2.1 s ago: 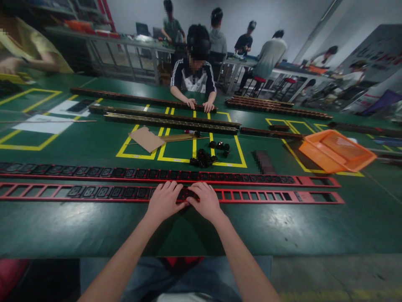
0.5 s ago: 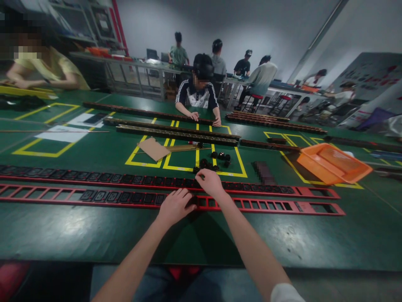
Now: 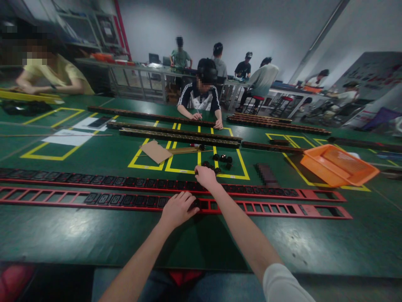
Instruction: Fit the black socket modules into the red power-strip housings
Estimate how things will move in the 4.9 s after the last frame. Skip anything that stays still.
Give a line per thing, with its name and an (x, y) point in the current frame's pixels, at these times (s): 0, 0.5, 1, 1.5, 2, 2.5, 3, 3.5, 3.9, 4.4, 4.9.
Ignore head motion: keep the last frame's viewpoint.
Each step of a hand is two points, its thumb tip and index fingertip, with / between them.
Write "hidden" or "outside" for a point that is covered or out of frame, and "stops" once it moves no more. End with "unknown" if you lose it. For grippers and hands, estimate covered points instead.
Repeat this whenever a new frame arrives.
black socket module: (199, 171) (203, 170) (213, 181) (214, 195) (211, 201) (208, 204) (207, 206) (207, 205) (205, 205) stops
right hand: (196, 175)/(195, 173) (204, 164)/(203, 167) (211, 183)/(213, 175) (208, 199)/(210, 190) (205, 205)/(207, 196) (208, 209)/(203, 198) (206, 210)/(200, 199) stops

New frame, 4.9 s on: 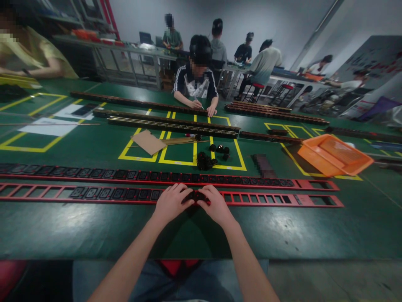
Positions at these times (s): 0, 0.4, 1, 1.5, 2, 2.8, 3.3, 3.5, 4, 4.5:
long red power-strip housing: (180, 196) (180, 196) (180, 196) (182, 198) (180, 197) (166, 197) stops
black socket module: (199, 196) (199, 195) (197, 196) (186, 197) stops
left hand: (191, 200)/(192, 192) (191, 200)/(192, 192) (192, 199)/(195, 195) (202, 200)/(202, 195) (202, 201)/(202, 194) (187, 200)/(188, 192) stops
right hand: (200, 201)/(196, 192) (201, 200)/(197, 192) (202, 200)/(195, 194) (226, 205)/(224, 199) (226, 203)/(226, 192) (211, 203)/(210, 194) (217, 198)/(217, 189) (218, 191)/(215, 183) (203, 166)/(202, 158) (199, 168)/(199, 165)

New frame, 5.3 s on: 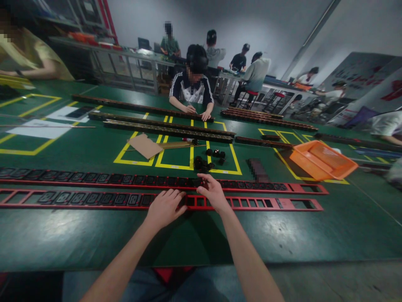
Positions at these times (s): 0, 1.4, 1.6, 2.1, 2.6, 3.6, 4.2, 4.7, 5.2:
black socket module: (204, 182) (191, 199) (190, 199) (187, 201) (188, 203) (188, 198) (188, 200) stops
right hand: (197, 188)/(197, 175) (188, 205)/(188, 195) (188, 205)/(188, 195) (188, 205)/(189, 193) (190, 205)/(189, 194) (191, 206)/(189, 197) (193, 204)/(188, 197) (193, 205)/(190, 194) (197, 205)/(191, 197)

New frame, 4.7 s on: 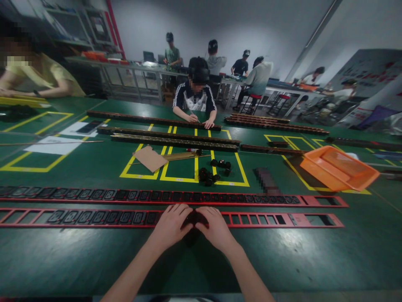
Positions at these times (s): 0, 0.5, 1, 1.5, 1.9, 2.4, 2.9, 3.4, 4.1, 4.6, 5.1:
long red power-strip housing: (165, 219) (165, 219) (165, 219) (165, 219) (165, 219) (165, 219) (165, 219) (165, 219) (167, 219) (160, 218) (156, 217)
black socket module: (194, 217) (196, 218) (197, 218) (185, 216) stops
black socket module: hidden hidden hidden hidden (213, 179) (211, 179) (213, 180) (221, 194) (227, 211) (224, 216) (213, 215)
left hand: (190, 224)/(194, 211) (192, 223)/(193, 214) (194, 222)/(196, 214) (199, 223)/(199, 216) (199, 220)/(199, 217) (199, 223)/(199, 216) (199, 223)/(199, 217) (199, 223)/(199, 215) (195, 228)/(199, 213) (188, 226)/(192, 211) (186, 225)/(185, 211)
right hand: (199, 224)/(195, 212) (203, 223)/(197, 215) (204, 223)/(195, 213) (219, 205)/(214, 199) (213, 184)/(213, 175) (212, 183)/(211, 177) (213, 184)/(212, 179) (221, 198)/(222, 187) (223, 215)/(227, 202) (221, 221)/(223, 208) (213, 222)/(211, 207)

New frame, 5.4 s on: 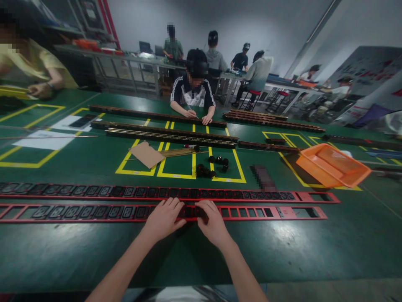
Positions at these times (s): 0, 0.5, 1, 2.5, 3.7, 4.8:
right hand: (203, 218)/(194, 205) (202, 218)/(191, 206) (199, 218)/(192, 206) (196, 217)/(194, 208) (195, 216)/(193, 208) (203, 178)/(198, 169)

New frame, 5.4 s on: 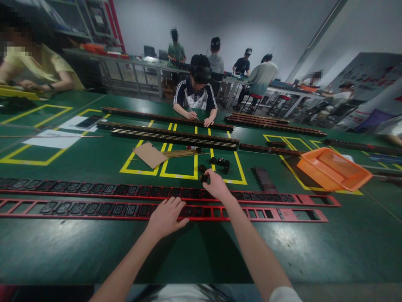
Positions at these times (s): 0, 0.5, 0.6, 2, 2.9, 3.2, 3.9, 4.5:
black socket module: (206, 178) (214, 194) (215, 200) (212, 211) (208, 211) stops
right hand: (206, 183)/(204, 176) (213, 198)/(211, 190) (213, 203)/(211, 195) (208, 216)/(206, 204) (207, 217)/(203, 207) stops

